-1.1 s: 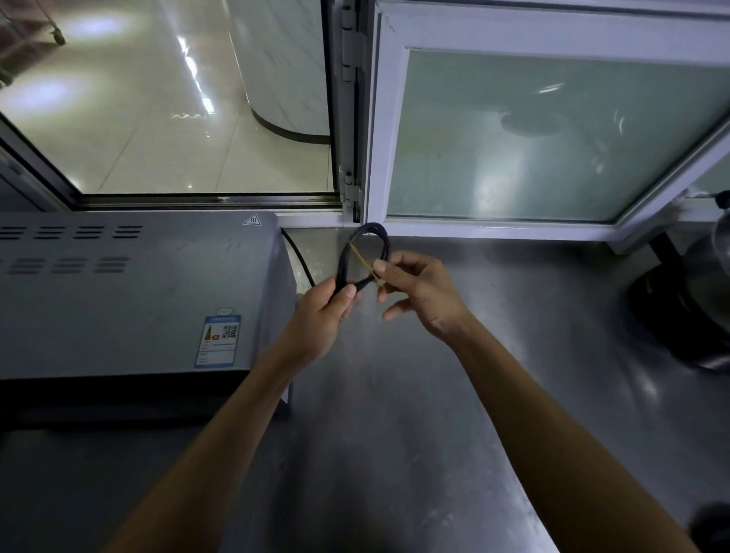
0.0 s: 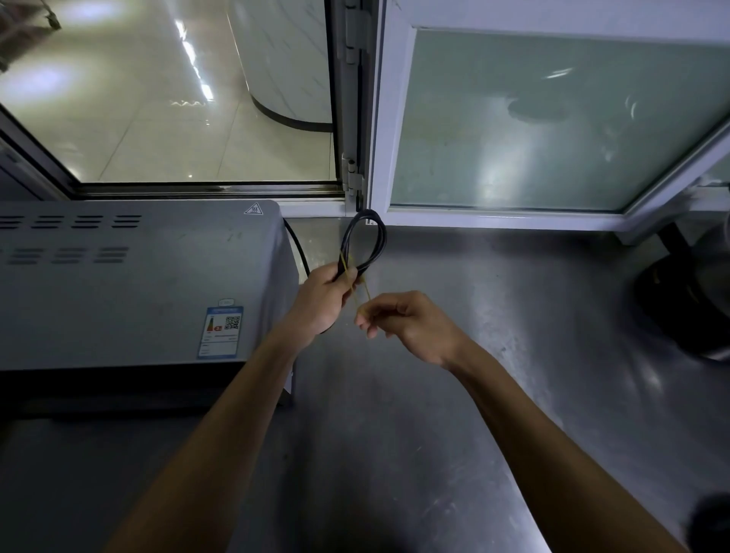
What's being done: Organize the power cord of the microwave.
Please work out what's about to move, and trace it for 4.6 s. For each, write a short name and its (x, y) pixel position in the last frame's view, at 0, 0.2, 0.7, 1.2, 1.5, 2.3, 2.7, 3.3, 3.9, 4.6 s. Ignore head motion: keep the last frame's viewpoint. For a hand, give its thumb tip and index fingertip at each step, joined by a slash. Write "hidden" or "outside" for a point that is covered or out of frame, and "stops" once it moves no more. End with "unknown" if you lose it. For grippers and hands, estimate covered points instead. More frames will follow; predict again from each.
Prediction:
black power cord: (356, 251) (350, 248) (354, 253) (368, 253) (369, 259) (379, 276) (381, 283) (381, 310) (384, 312) (369, 268)
yellow rubber band: (358, 279) (356, 282) (366, 297) (365, 273) (396, 267) (375, 289) (373, 297) (383, 313) (385, 312) (365, 272)
left hand: (353, 265)/(356, 285) (347, 264)/(356, 280) (349, 270)/(357, 278) (365, 278)/(366, 292) (368, 280)/(375, 287) (369, 294)/(377, 298) (367, 302)/(373, 312) (372, 315)/(366, 326) (370, 316)/(371, 325) (365, 290)/(366, 306)
right hand: (381, 320)/(362, 325) (383, 328)/(361, 332) (389, 341)/(372, 352) (371, 282)/(366, 249) (377, 279)/(409, 236) (406, 276)/(396, 280) (410, 276)/(390, 288) (402, 268)/(393, 285) (391, 285)/(391, 295) (372, 279)/(367, 283)

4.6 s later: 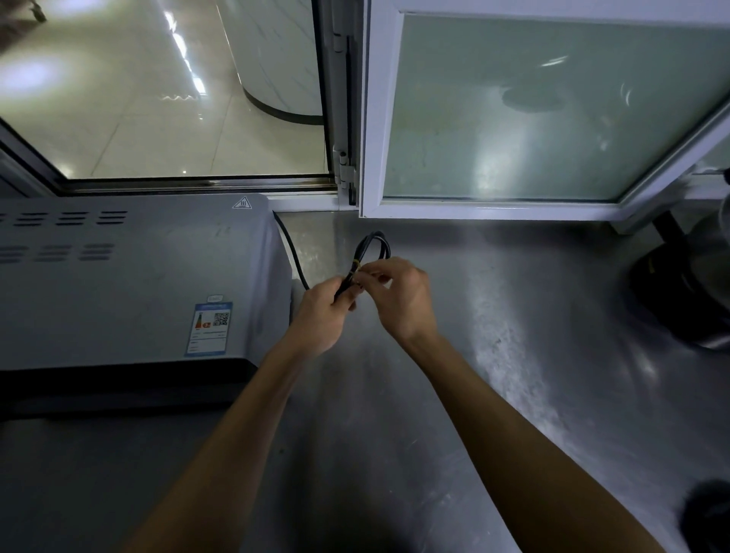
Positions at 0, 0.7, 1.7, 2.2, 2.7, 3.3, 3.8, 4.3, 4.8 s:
black power cord: (360, 261) (358, 257) (366, 259) (363, 257) (367, 266) (376, 308) (371, 300) (350, 286) (337, 272)
yellow rubber band: (356, 266) (350, 270) (356, 276) (354, 274) (357, 280) (367, 306) (374, 301) (353, 287) (343, 274)
left hand: (357, 284)/(358, 299) (349, 278)/(356, 297) (355, 272)/(365, 286) (348, 278)/(363, 284) (350, 284)/(363, 289) (358, 308)/(370, 297) (353, 309)/(345, 294) (346, 298)/(355, 307) (333, 282)/(334, 278)
right hand: (362, 272)/(358, 277) (359, 273)/(358, 278) (364, 290)/(359, 286) (364, 281)/(361, 284) (389, 277)/(391, 264) (401, 319)/(399, 302) (397, 327)/(397, 317) (372, 317)/(370, 308) (364, 301)/(362, 289)

